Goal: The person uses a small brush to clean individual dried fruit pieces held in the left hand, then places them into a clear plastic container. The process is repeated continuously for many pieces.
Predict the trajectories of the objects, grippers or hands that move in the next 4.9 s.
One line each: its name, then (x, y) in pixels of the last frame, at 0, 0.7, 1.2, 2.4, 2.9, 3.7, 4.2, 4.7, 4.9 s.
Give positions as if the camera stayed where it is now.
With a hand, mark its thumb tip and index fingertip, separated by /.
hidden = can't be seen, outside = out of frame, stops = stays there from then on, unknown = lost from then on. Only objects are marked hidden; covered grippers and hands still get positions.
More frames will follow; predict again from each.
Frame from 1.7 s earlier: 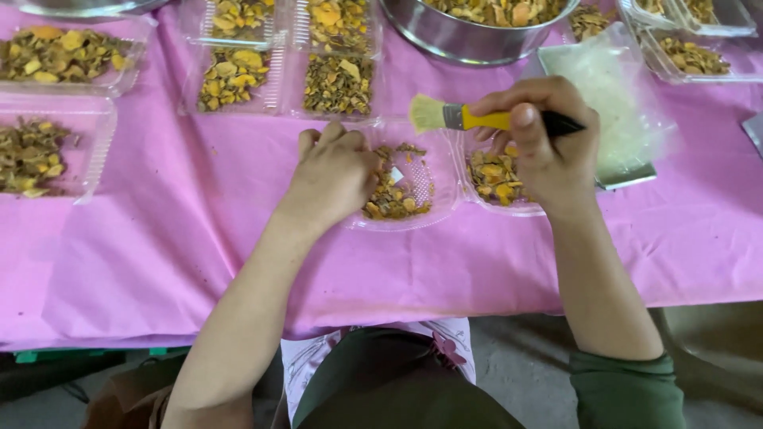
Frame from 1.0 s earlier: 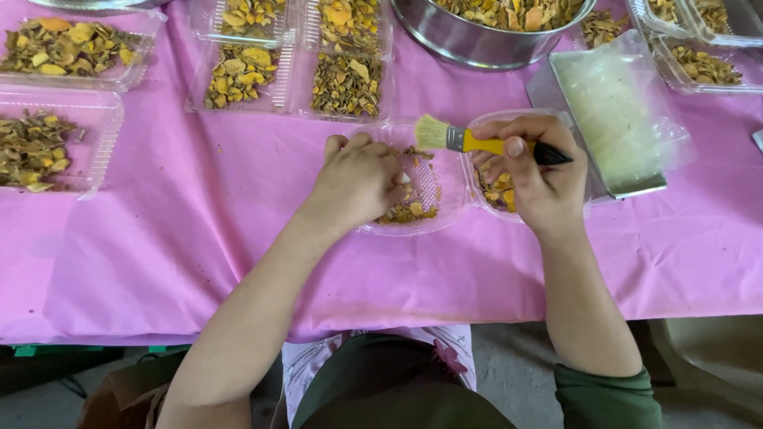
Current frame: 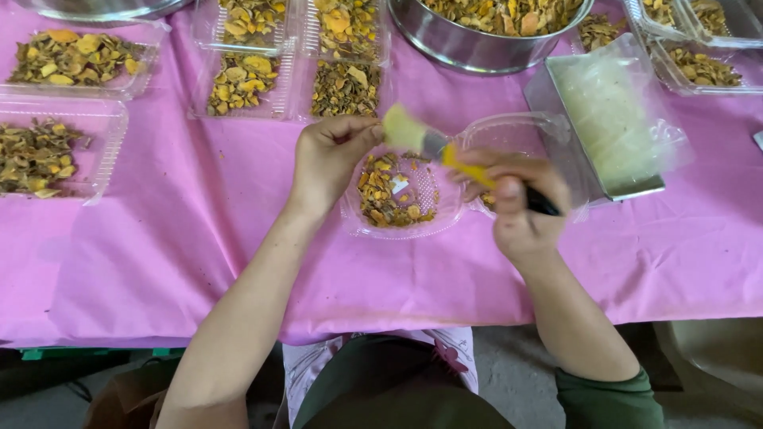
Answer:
small brush with yellow and black handle: (467, 166) (459, 172) (461, 178) (457, 181) (462, 179) (462, 167) (452, 188) (488, 164) (454, 198)
left hand: (385, 129)/(386, 121) (383, 129)/(383, 124) (381, 130)/(381, 124) (377, 131)/(379, 127) (375, 126)/(378, 127) (375, 125)/(376, 124) (373, 121)/(378, 117) (367, 123)/(369, 135) (377, 127)/(385, 140)
right hand: (507, 177)/(490, 175) (492, 181)/(478, 178) (503, 181)/(490, 182) (494, 203)/(481, 193) (488, 193)/(473, 188) (494, 207)/(473, 194) (483, 194)/(471, 194) (546, 185)/(520, 179) (508, 198)/(486, 196)

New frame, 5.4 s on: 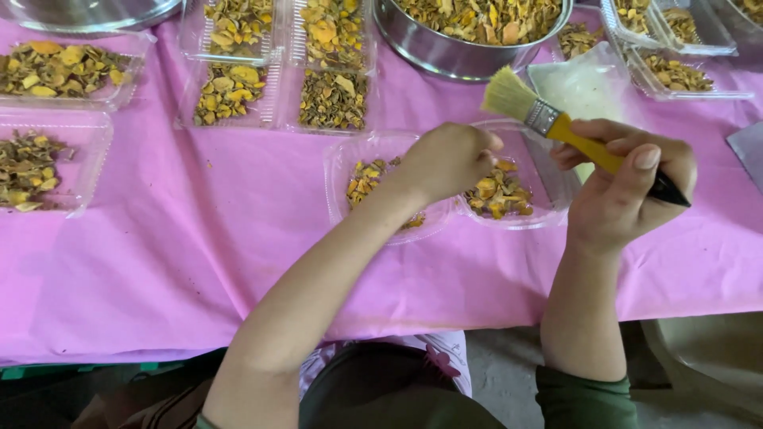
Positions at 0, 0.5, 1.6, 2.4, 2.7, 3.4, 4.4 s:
small brush with yellow and black handle: (577, 138) (561, 143) (465, 170) (461, 189) (459, 194) (481, 188) (471, 167)
left hand: (479, 154)/(477, 169) (386, 165)/(385, 172) (387, 146)/(388, 147) (385, 137)/(386, 136) (386, 144)/(389, 142) (384, 137)/(388, 134) (384, 150)/(399, 148)
right hand: (651, 147)/(619, 145) (623, 154)/(596, 152) (518, 176)/(495, 177) (510, 177)/(487, 187) (510, 179)/(486, 188) (535, 173)/(505, 183) (531, 169)/(505, 171)

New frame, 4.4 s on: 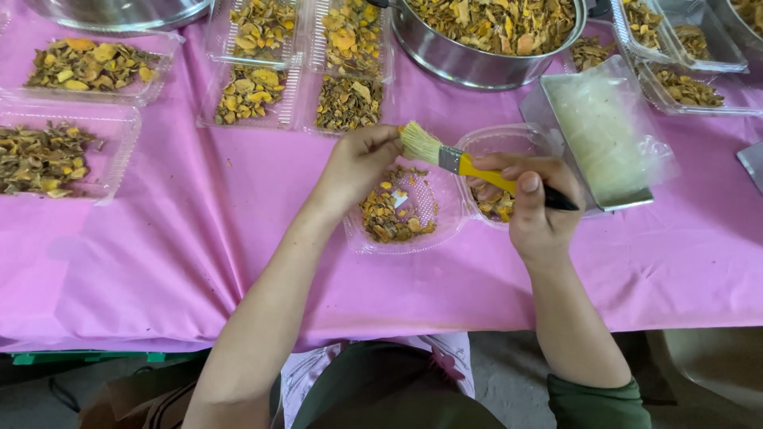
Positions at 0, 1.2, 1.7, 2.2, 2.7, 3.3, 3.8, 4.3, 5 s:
small brush with yellow and black handle: (482, 170) (473, 180) (514, 163) (603, 136) (577, 141) (465, 183) (468, 180) (475, 173) (470, 160)
orange dried fruit piece: (402, 131) hidden (405, 141) (498, 161) hidden hidden hidden hidden hidden
left hand: (396, 153)/(411, 151) (407, 146)/(410, 141) (404, 151)/(408, 142) (478, 153)/(488, 172) (364, 203)/(358, 202) (386, 188)/(386, 191) (382, 166)/(386, 164) (378, 187)/(378, 189) (385, 155)/(386, 157)
right hand: (541, 174)/(514, 175) (548, 182)/(514, 188) (582, 175)/(548, 179) (682, 140)/(644, 142) (632, 149)/(606, 150) (500, 175)/(482, 188) (523, 178)/(495, 187) (533, 168)/(507, 178) (520, 147)/(491, 160)

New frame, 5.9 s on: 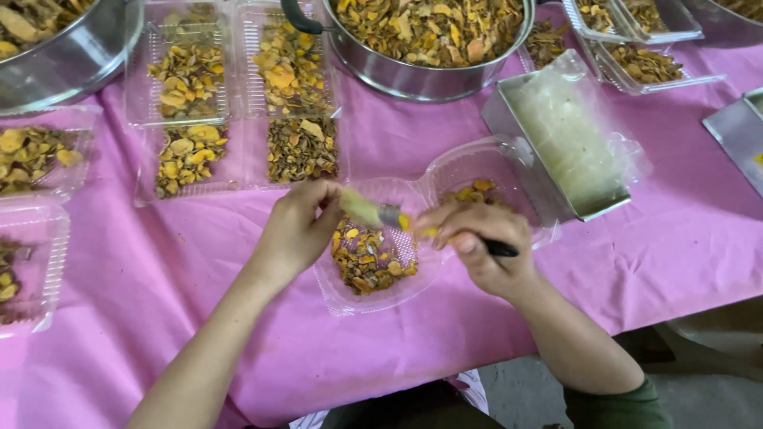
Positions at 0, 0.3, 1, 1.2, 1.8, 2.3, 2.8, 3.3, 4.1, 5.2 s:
small brush with yellow and black handle: (420, 226) (424, 225) (415, 228) (427, 225) (428, 229) (414, 230) (433, 221) (443, 213) (563, 169) (491, 195)
left hand: (346, 202)/(348, 206) (349, 202)/(349, 210) (347, 206)/(349, 208) (347, 202)/(348, 207) (344, 201)/(346, 208) (347, 202)/(346, 213) (343, 201)/(349, 204) (341, 192)/(355, 196) (443, 187)/(477, 180) (351, 230)/(347, 235)
right hand: (461, 236)/(440, 236) (467, 241)/(443, 238) (449, 243)/(430, 239) (461, 243)/(442, 237) (468, 244)/(447, 238) (448, 248)/(431, 241) (477, 253)/(443, 233) (527, 215)/(481, 215) (653, 172)/(626, 178) (541, 185)/(518, 196)

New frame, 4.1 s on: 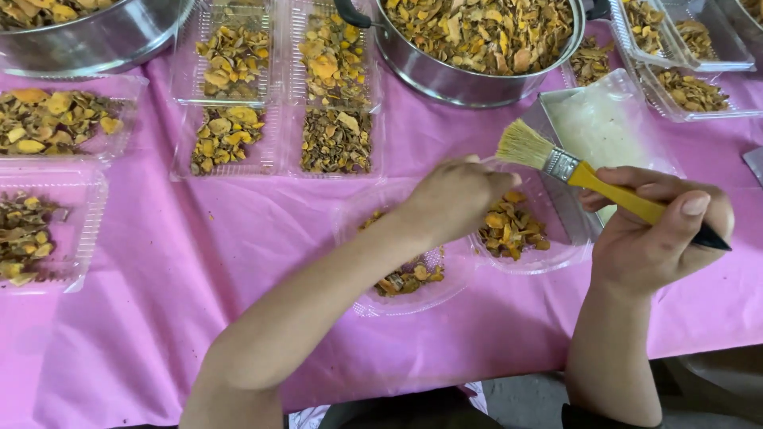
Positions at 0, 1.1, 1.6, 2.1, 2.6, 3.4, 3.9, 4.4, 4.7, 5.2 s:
small brush with yellow and black handle: (603, 186) (527, 204) (480, 217) (459, 239) (458, 200) (467, 191) (470, 207) (480, 201) (488, 207) (493, 216)
bright yellow dried fruit piece: hidden hidden hidden (378, 181) (367, 177) (369, 174) (377, 172) (381, 160) (392, 165) (396, 173)
left hand: (473, 191)/(509, 189) (375, 225)/(371, 230) (389, 216)/(380, 217) (372, 188)/(376, 181) (367, 184)/(370, 182) (369, 178)/(374, 177) (374, 177)/(379, 178) (376, 167)/(377, 176) (390, 166)/(393, 178) (385, 178)/(398, 177)
right hand: (701, 198)/(668, 201) (582, 200)/(554, 208) (516, 212)/(496, 217) (503, 242)/(478, 240) (510, 211)/(481, 211) (532, 199)/(494, 201) (550, 222)/(507, 219) (550, 218)/(515, 209) (571, 209)/(527, 208) (583, 217)/(536, 215)

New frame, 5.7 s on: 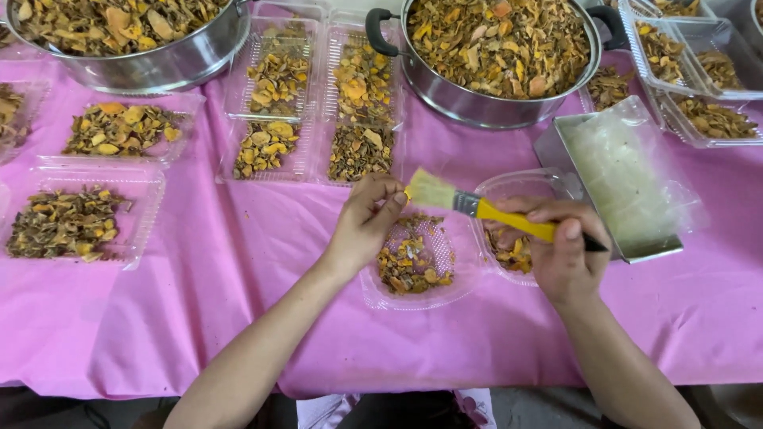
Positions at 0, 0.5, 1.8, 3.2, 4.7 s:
small brush with yellow and black handle: (501, 216) (487, 230) (470, 242) (637, 180) (475, 247)
left hand: (398, 196)/(406, 202) (398, 194)/(402, 202) (393, 197)/(398, 200) (458, 209)/(480, 201) (406, 212)/(406, 217)
right hand: (576, 223)/(534, 221) (559, 223)/(518, 227) (531, 234)/(500, 236) (745, 188)/(687, 185) (497, 255)/(486, 254)

